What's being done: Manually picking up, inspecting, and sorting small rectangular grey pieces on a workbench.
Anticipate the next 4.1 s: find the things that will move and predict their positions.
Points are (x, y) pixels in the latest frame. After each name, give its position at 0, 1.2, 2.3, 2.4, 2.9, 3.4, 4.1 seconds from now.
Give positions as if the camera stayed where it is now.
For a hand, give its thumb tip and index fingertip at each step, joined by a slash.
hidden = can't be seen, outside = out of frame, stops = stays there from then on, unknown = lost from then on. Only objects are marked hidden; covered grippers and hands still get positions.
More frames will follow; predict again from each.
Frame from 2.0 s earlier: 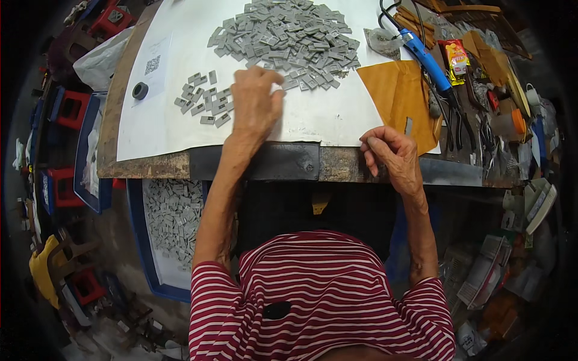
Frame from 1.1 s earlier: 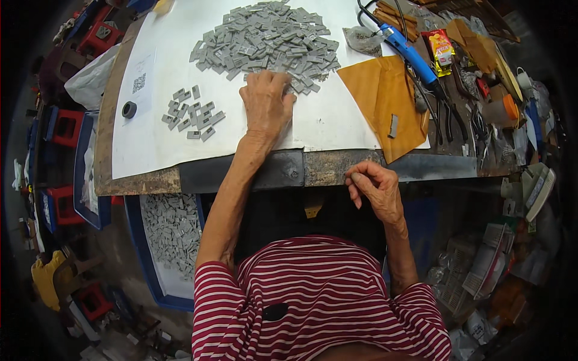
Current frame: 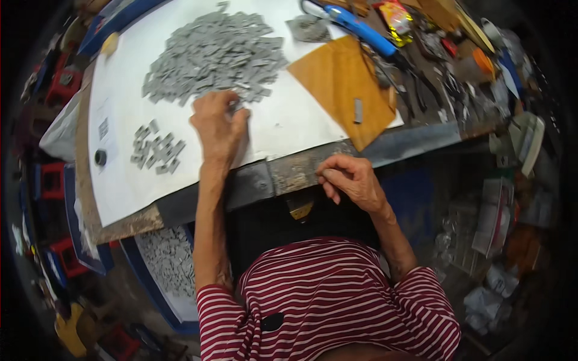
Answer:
left hand: (244, 113)/(237, 99) (237, 109)/(232, 95) (237, 108)/(236, 95) (237, 107)/(237, 94) (235, 107)/(236, 95) (236, 106)/(237, 95) (231, 105)/(233, 94)
right hand: (324, 172)/(319, 174) (366, 102)/(363, 98) (365, 100)/(365, 96) (367, 100)/(364, 95) (366, 102)/(363, 96) (365, 98)/(365, 94) (354, 92)/(355, 100)

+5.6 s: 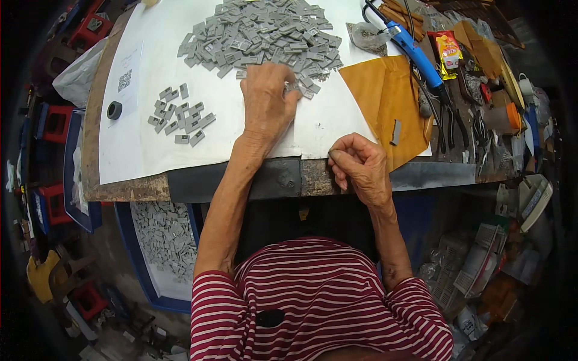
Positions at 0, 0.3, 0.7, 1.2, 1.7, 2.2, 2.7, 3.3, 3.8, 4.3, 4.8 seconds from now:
small grey rectangular piece: hidden hidden (322, 111) (331, 129) (334, 129) (334, 138) (334, 142) (330, 146) (330, 140) (331, 144) (333, 146)
tiny metal insert: (330, 153) (331, 151) (345, 147) (341, 140) (341, 139) (339, 141) (338, 145) (339, 143) (337, 147) hidden hidden
left hand: (295, 93)/(290, 81) (298, 95)/(295, 86) (318, 107)/(321, 99) (325, 125)/(330, 125) (325, 122)/(325, 131) (330, 140)/(327, 145) (333, 155)/(327, 147) (328, 140)/(331, 137) (323, 130)/(321, 134) (326, 134)/(323, 138) (329, 137)/(327, 140)
right hand: (334, 152)/(332, 154) (335, 151)/(333, 152) (350, 146)/(348, 146) (348, 140)/(344, 139) (349, 139)/(346, 136) (347, 141)/(343, 139) (345, 144)/(342, 143) (345, 141)/(342, 140) (342, 146)/(341, 142) stops

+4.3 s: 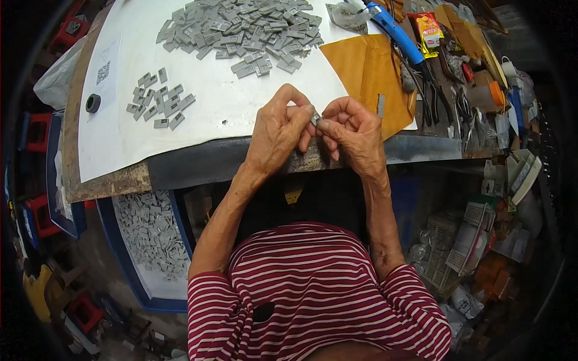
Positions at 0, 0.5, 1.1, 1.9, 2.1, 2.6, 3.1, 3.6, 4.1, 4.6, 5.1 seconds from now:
right hand: (322, 122)/(325, 116) (322, 121)/(325, 117) (319, 118)/(316, 118) (320, 109)/(312, 108) (323, 111)/(313, 107) (319, 110)/(312, 108) (320, 112)/(314, 111) (320, 115)/(317, 114) (318, 113)/(313, 112) (322, 109)/(320, 109) (318, 109)/(315, 108)

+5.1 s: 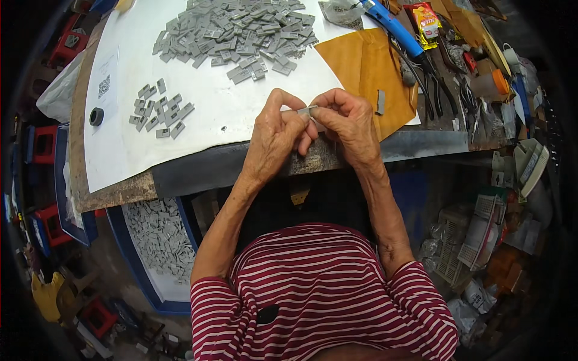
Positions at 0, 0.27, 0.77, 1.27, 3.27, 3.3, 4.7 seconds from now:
small grey rectangular piece: (306, 111) (304, 110) (305, 111) (272, 118) hidden hidden (173, 83)
small grey rectangular piece: hidden hidden hidden hidden (202, 78) (207, 76) (305, 103)
left hand: (305, 114)/(302, 111) (299, 109)/(299, 106) (303, 114)/(305, 108) (269, 121)/(267, 109) (197, 80)/(195, 78) (197, 81)/(194, 79) (302, 105)/(303, 101)
right hand: (315, 110)/(313, 109) (316, 112)/(311, 107) (318, 117)/(317, 107) (295, 120)/(292, 107) (339, 140)/(337, 128) (344, 139)/(343, 128) (386, 94)/(386, 90)

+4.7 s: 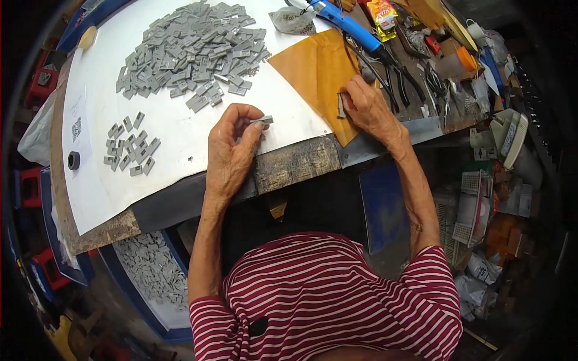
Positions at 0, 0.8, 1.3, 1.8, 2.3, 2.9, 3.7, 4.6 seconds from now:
small grey rectangular piece: (263, 121) (268, 123) (262, 126) (264, 128) (266, 129) (264, 131) (262, 134) (211, 128)
tiny metal insert: hidden (333, 96) (286, 118) (284, 120) (285, 119) (280, 125) hidden hidden
left hand: (260, 124)/(261, 119) (266, 125)/(269, 116) (269, 131)/(270, 118) (270, 132)/(271, 121) (270, 133)/(273, 121) (270, 134)/(274, 124) (271, 135)/(272, 124) (225, 129)/(219, 120)
right hand: (347, 94)/(346, 91) (338, 95)/(335, 100) (291, 115)/(289, 116) (290, 115)/(289, 117) (291, 115)/(290, 117) (285, 124)/(284, 118) (278, 124)/(277, 125) (284, 116)/(276, 118)

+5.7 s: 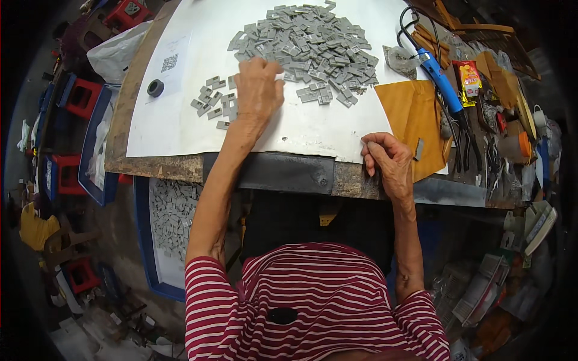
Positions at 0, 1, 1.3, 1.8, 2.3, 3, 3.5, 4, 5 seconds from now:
small grey rectangular piece: hidden (285, 90) (286, 89) (341, 119) (348, 129) (357, 137) (355, 141) (354, 134) (356, 146)
tiny metal insert: hidden hidden hidden hidden hidden (382, 145) (362, 144) (362, 142) (362, 147)
left hand: (277, 83)/(278, 72) (278, 93)/(279, 86) (280, 94)/(280, 86) (337, 124)/(338, 114) (344, 135)/(345, 123) (354, 146)/(359, 136) (354, 150)/(359, 139) (357, 140)/(360, 128) (352, 144)/(359, 144)
right hand: (371, 143)/(363, 141) (432, 145)/(430, 141) (427, 141)/(427, 137) (424, 142)/(425, 139) (426, 144)/(427, 141) (389, 144)/(386, 145) (367, 142)/(365, 145) (369, 142)/(367, 143) (366, 148)/(367, 148)

